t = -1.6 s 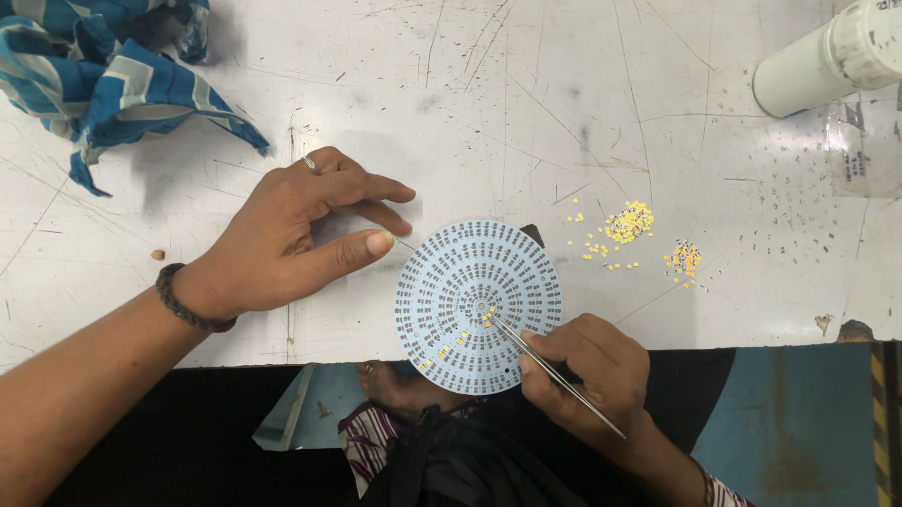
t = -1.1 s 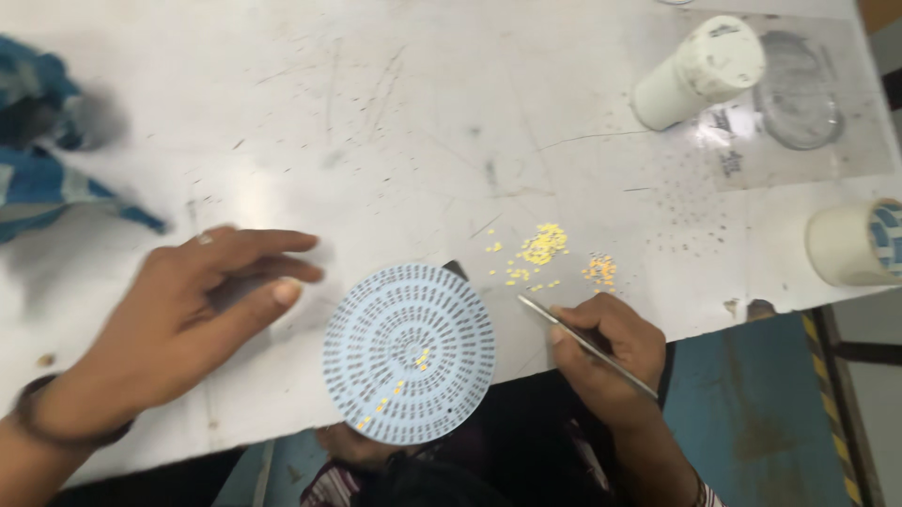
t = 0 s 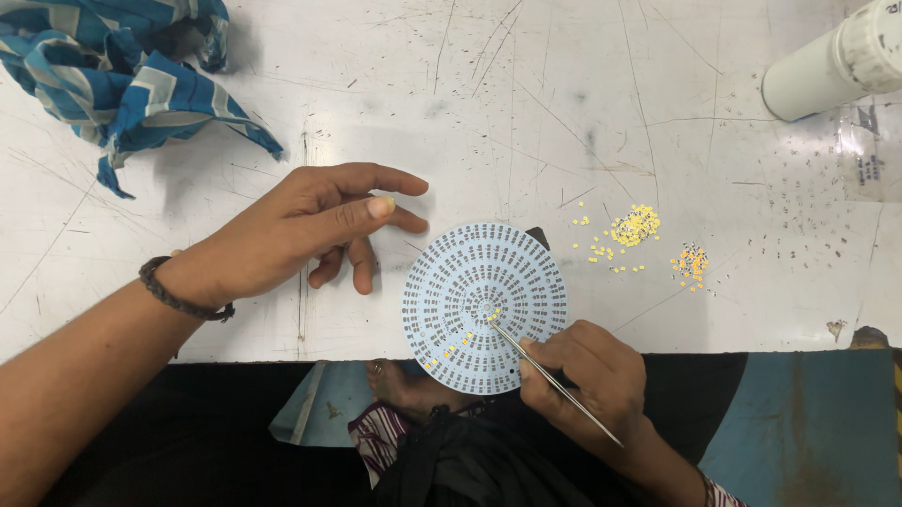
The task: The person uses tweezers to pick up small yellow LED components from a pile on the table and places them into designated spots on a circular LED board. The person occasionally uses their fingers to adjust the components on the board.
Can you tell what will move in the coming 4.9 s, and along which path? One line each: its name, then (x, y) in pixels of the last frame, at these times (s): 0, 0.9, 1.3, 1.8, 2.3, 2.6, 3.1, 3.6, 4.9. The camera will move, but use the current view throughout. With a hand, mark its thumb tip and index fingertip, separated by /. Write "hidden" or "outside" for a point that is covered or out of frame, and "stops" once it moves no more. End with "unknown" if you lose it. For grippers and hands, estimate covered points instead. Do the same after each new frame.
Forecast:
metal tweezers: (557, 384) (676, 330) (676, 336) (664, 342) (590, 329) (597, 345) (588, 352) (583, 357) (646, 305)
round pale blue LED board: (485, 308) (485, 308) (485, 308) (485, 308) (485, 308) (483, 334) (477, 340) stops
tiny yellow LED chip: hidden hidden (600, 273) (579, 288) (493, 317) (503, 331) (498, 340) stops
left hand: (387, 204)/(420, 191) (392, 207)/(408, 186) (399, 210)/(416, 189) (421, 203)/(446, 173) (414, 201)/(451, 166) (461, 230)/(473, 195) (459, 223)/(479, 186) (462, 223)/(469, 190) (458, 225)/(485, 191)
right hand: (524, 359)/(533, 347) (643, 317)/(650, 295) (638, 322)/(643, 300) (617, 330)/(618, 307) (559, 341)/(547, 317) (562, 355)/(552, 328) (556, 362)/(543, 338) (551, 363)/(545, 340) (608, 299)/(609, 276)

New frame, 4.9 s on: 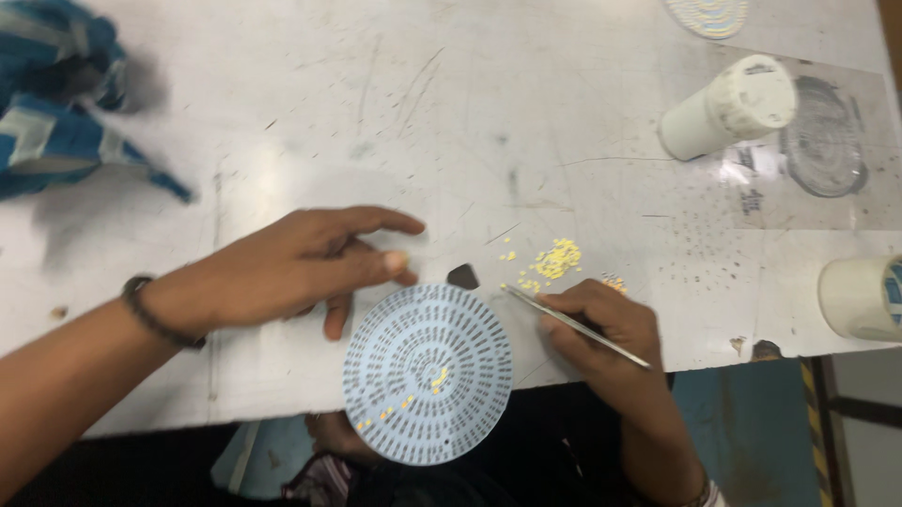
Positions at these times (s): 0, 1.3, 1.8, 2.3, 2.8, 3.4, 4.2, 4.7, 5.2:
metal tweezers: (578, 327) (520, 349) (519, 349) (680, 355) (645, 406) (632, 360) (664, 368) (650, 373) (652, 366)
round pale blue LED board: (427, 375) (427, 375) (427, 375) (427, 375) (437, 362) (439, 350) stops
tiny yellow LED chip: (503, 286) (443, 364) (443, 365) (448, 350) stops
left hand: (402, 264)/(426, 228) (396, 262)/(412, 221) (395, 263)/(413, 224) (386, 262)/(417, 221) (307, 260)/(367, 245) (323, 236)/(349, 215) (324, 279)/(337, 245) (319, 278)/(332, 244) (328, 280)/(342, 245)
right hand: (545, 324)/(544, 302) (492, 381)/(471, 358) (493, 380)/(469, 357) (650, 342)/(637, 325) (657, 413)/(629, 411) (601, 341)/(604, 330) (634, 342)/(643, 332) (619, 354)/(630, 336) (622, 346)/(634, 331)

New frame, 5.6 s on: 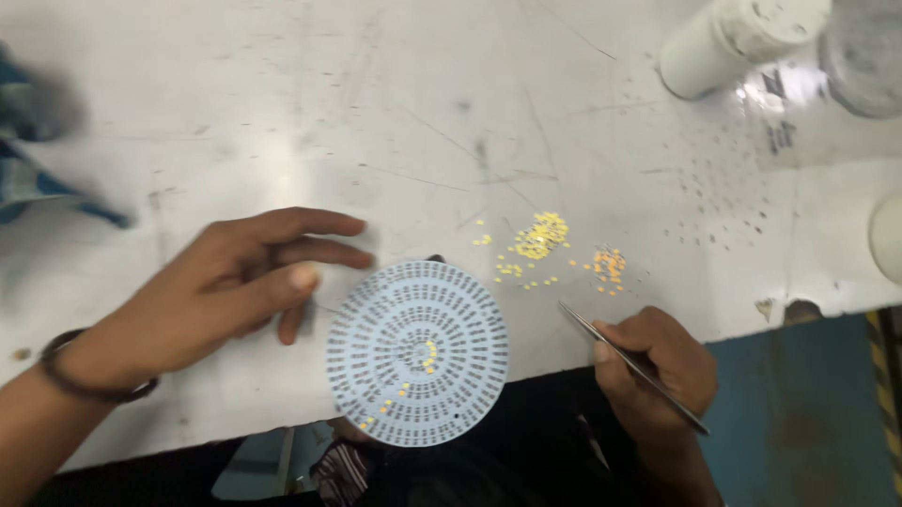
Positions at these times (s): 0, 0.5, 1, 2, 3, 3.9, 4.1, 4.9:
metal tweezers: (634, 368) (634, 337) (631, 337) (489, 437) (650, 350) (537, 407) (507, 408) (671, 328)
tiny orange LED chip: hidden (573, 269) (572, 270) (431, 369) (428, 376) hidden hidden hidden
tiny orange LED chip: hidden hidden hidden hidden (589, 275) (454, 358) (427, 361) (433, 365)
left hand: (306, 278)/(341, 235) (320, 286)/(340, 241) (316, 285)/(340, 236) (315, 277)/(353, 235) (312, 278)/(335, 238) (310, 275)/(345, 233) (310, 273)/(342, 238) (326, 272)/(354, 235)
right hand: (597, 337)/(606, 326) (603, 313)/(613, 300) (603, 314)/(611, 297) (461, 405)/(469, 400) (619, 320)/(632, 316) (502, 389)/(510, 372) (470, 391)/(474, 374) (636, 291)/(651, 282)

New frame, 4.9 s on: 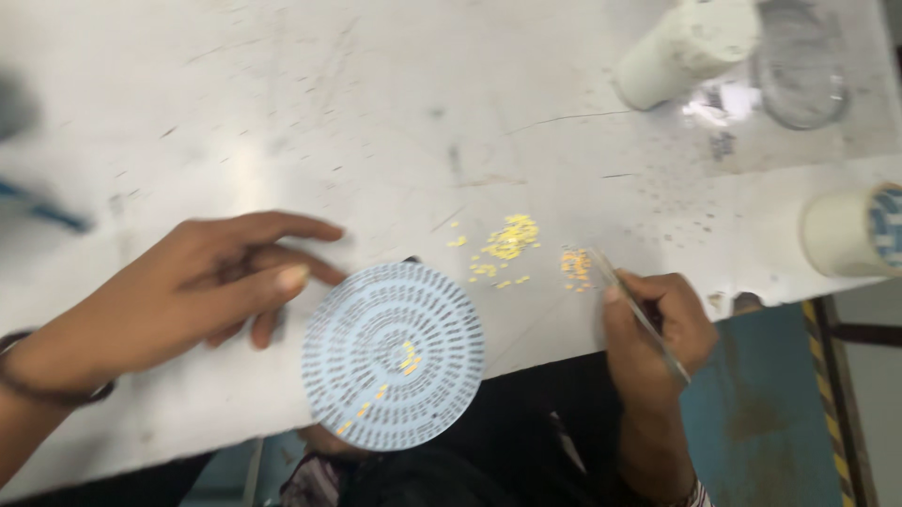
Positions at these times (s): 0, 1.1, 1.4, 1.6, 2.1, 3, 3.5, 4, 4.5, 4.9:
metal tweezers: (644, 318) (641, 349) (570, 372) (507, 386) (508, 369) (553, 352) (608, 366) (503, 409) (464, 402) (466, 399)
round pale blue LED board: (393, 356) (393, 356) (393, 356) (393, 356) (393, 356) (393, 356) (398, 344) (362, 330) (368, 336) (368, 336)
tiny orange LED chip: hidden (573, 291) (485, 333) (422, 353) (417, 361) (416, 355) hidden hidden hidden hidden
left hand: (309, 274)/(335, 237) (289, 273)/(300, 236) (294, 265)/(331, 225) (295, 266)/(329, 224) (303, 276)/(335, 230) (305, 271)/(336, 218) (239, 258)/(290, 243) (254, 232)/(285, 173) (267, 244)/(301, 186) (271, 248)/(300, 189)
right hand: (611, 285)/(624, 276) (611, 329)/(620, 316) (529, 361)/(537, 348) (471, 382)/(468, 356) (472, 386)/(460, 358) (515, 359)/(509, 329) (611, 372)/(581, 366) (464, 377)/(474, 368) (426, 380)/(435, 361) (431, 383)/(437, 360)

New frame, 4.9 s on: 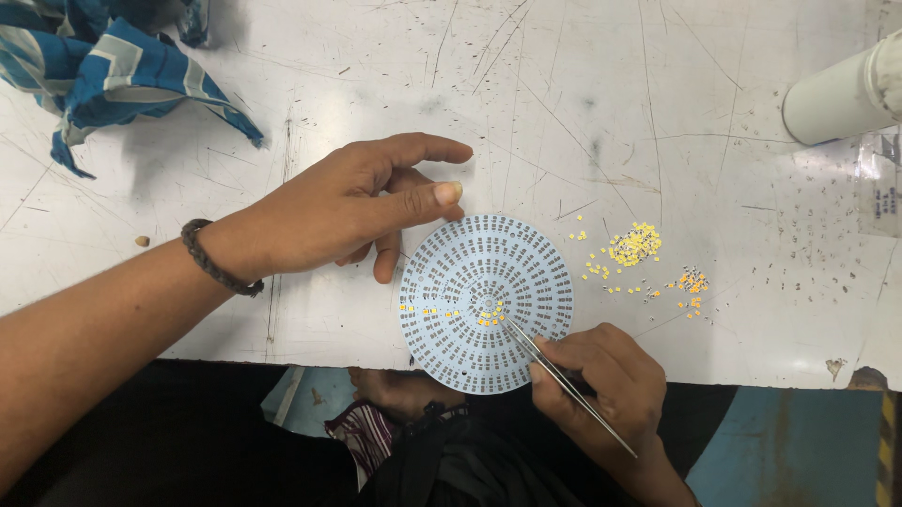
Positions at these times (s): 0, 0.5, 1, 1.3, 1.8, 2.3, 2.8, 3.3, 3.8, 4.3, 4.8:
metal tweezers: (571, 389) (688, 413) (740, 381) (738, 376) (732, 377) (724, 376) (680, 389) (593, 383) (591, 389) (719, 362) (717, 362)
tiny orange LED chip: hidden hidden hidden (731, 284) (731, 284) (731, 284) (633, 313) (523, 318) hidden hidden hidden
left hand: (451, 197)/(464, 152) (467, 204)/(479, 157) (415, 189)/(420, 166) (379, 192)/(391, 168) (373, 189)/(387, 168) (376, 191)/(382, 173) (424, 190)/(446, 165) (442, 189)/(464, 164) (428, 191)/(456, 164) (419, 195)/(425, 170) (408, 195)/(419, 171)
right hand: (536, 364)/(549, 344) (683, 419)/(649, 401) (706, 351)/(708, 343) (704, 346)/(717, 333) (696, 353)/(709, 334) (688, 357)/(698, 333) (634, 370)/(644, 349) (552, 368)/(557, 343) (544, 368)/(551, 351) (687, 340)/(696, 322) (681, 342)/(692, 324)

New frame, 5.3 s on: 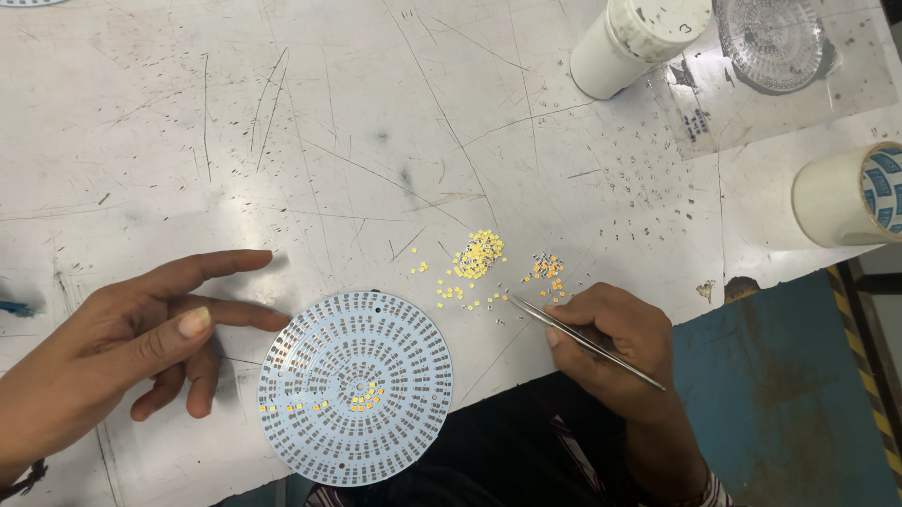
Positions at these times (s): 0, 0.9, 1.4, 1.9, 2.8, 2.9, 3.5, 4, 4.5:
metal tweezers: (586, 344) (469, 384) (480, 386) (584, 391) (565, 353) (564, 353) (443, 420) (444, 399) (500, 385)
round pale blue LED board: (355, 389) (355, 389) (355, 389) (367, 377) (352, 367) stops
left hand: (224, 306)/(246, 264) (195, 327)/(259, 264) (196, 328)/(260, 266) (103, 314)/(231, 283) (144, 293)/(228, 249) (142, 290)/(228, 249) (110, 310)/(229, 239) (108, 326)/(233, 241) (135, 321)/(236, 243)
right hand: (550, 329)/(553, 311) (436, 402)/(426, 377) (451, 406)/(438, 375) (584, 392)/(559, 387) (533, 343)/(533, 319) (531, 344)/(532, 320) (405, 412)/(407, 387) (404, 401)/(402, 376) (453, 379)/(445, 357)

